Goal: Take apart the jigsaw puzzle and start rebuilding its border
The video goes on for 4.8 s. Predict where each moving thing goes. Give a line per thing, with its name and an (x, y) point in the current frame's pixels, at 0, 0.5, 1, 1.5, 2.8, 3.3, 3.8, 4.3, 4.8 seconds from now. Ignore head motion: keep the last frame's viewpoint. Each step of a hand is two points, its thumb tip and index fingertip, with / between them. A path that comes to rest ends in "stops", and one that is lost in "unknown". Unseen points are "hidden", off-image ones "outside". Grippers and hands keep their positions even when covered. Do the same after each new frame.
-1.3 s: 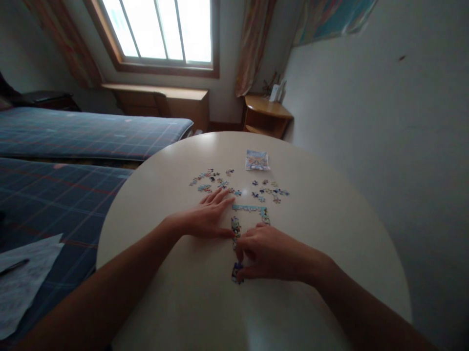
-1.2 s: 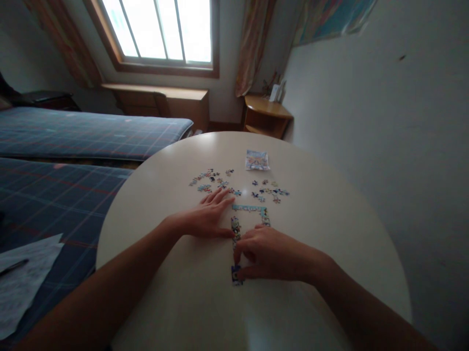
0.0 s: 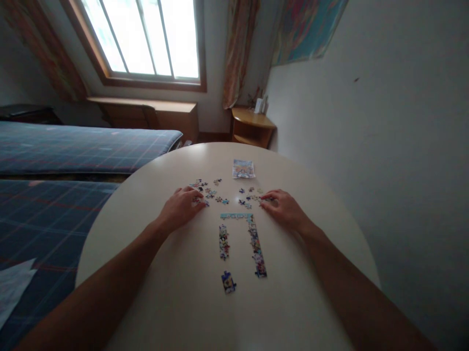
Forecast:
left hand: (204, 203)/(202, 200) (194, 197)/(196, 196) (213, 204)/(217, 194) (208, 204)/(209, 197) (223, 219)/(225, 221) (226, 254)/(231, 232) (221, 247)/(222, 236) (222, 258)/(227, 233) (222, 267)/(235, 225)
right hand: (262, 204)/(261, 201) (268, 200)/(265, 196) (268, 201)/(265, 196) (268, 201)/(264, 196) (247, 214)/(242, 209) (230, 250)/(224, 248) (232, 267)/(231, 262) (232, 266)/(231, 259) (233, 290)/(232, 274)

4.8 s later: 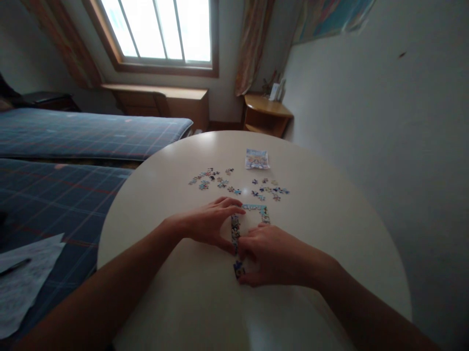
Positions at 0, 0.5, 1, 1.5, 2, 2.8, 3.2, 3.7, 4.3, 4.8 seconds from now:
left hand: (233, 256)/(247, 216) (234, 251)/(248, 214) (234, 249)/(247, 214) (236, 250)/(247, 213) (235, 250)/(248, 214) (236, 249)/(247, 214) (233, 250)/(247, 212) (235, 249)/(246, 206) (227, 209)/(233, 195) (201, 184)/(200, 177)
right hand: (245, 280)/(244, 264) (245, 275)/(248, 265) (246, 274)/(245, 262) (246, 280)/(243, 264) (246, 269)/(249, 258) (242, 271)/(246, 257) (244, 257)/(246, 252) (241, 243)/(238, 222) (250, 226)/(248, 201) (253, 220)/(245, 208)

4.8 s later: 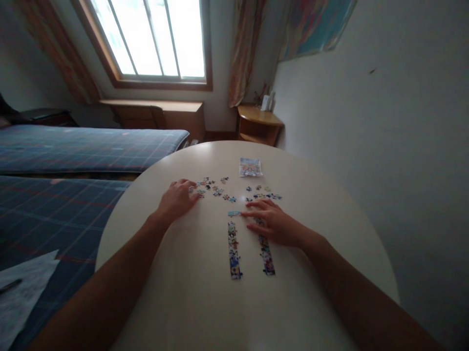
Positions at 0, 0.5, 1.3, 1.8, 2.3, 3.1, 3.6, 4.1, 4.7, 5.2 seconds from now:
left hand: (198, 193)/(196, 187) (186, 188)/(187, 186) (206, 193)/(209, 194) (193, 188)/(191, 183) (184, 192)/(184, 188) (192, 191)/(191, 188) (192, 196)/(193, 192) (191, 187)/(191, 187) (199, 195)/(197, 194) (198, 195)/(198, 194)
right hand: (249, 226)/(240, 214) (262, 204)/(262, 189) (264, 201)/(267, 190) (278, 195)/(277, 190) (288, 192)/(284, 192) stops

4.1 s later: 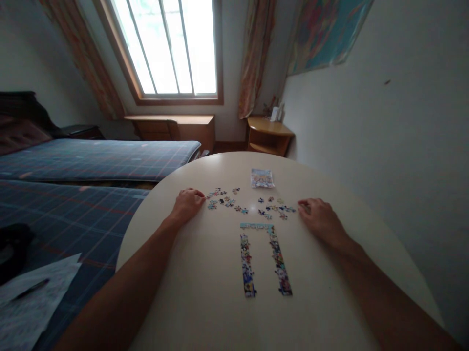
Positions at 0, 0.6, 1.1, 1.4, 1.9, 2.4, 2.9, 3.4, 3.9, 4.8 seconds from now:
left hand: (203, 197)/(203, 197) (211, 206)/(208, 204) (210, 205)/(210, 204) (213, 207)/(213, 206) (216, 207)/(219, 202) (229, 216)/(236, 209) (235, 221)/(240, 210) (235, 222)/(241, 211) (234, 221)/(241, 212) (229, 212)/(232, 211)
right hand: (300, 207)/(299, 205) (300, 207)/(298, 205) (300, 207)/(298, 205) (300, 207)/(298, 205) (300, 208)/(298, 205) (299, 207)/(297, 205) (299, 204)/(295, 205) (292, 210)/(286, 208) (293, 210)/(285, 208) (298, 211)/(295, 210)

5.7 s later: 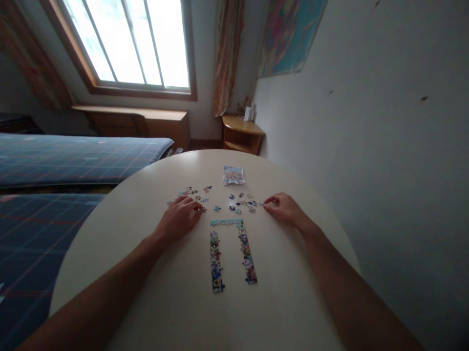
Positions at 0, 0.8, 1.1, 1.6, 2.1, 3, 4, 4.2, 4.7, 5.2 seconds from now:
single light blue puzzle piece: (262, 205) (257, 209) (253, 208) (228, 211) (218, 217) (217, 220) (214, 227) stops
left hand: (200, 211)/(202, 211) (200, 211)/(203, 211) (200, 211)/(203, 211) (213, 216)/(216, 213) (216, 217)/(216, 219) (215, 224)/(215, 221) (210, 229)/(212, 227) (210, 229)/(213, 226) (212, 228)/(212, 226) (212, 220)/(214, 215)
right hand: (265, 206)/(265, 204) (259, 212)/(259, 211) (257, 214)/(253, 210) (225, 215)/(226, 212) (218, 219)/(220, 216) (220, 223)/(217, 220) (217, 236)/(215, 224) (216, 237)/(215, 223) (217, 231)/(215, 222) (215, 237)/(214, 221)

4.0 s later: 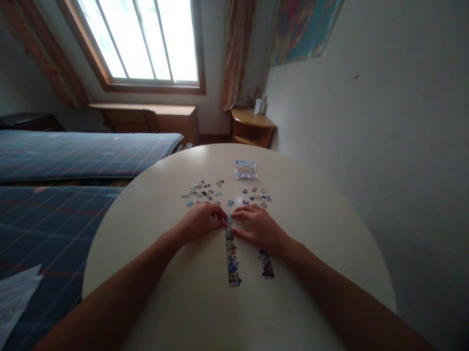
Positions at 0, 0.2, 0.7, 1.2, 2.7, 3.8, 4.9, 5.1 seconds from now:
left hand: (224, 223)/(226, 221) (224, 223)/(226, 221) (226, 222)/(226, 221) (226, 214)/(227, 209) (228, 219)/(229, 213) stops

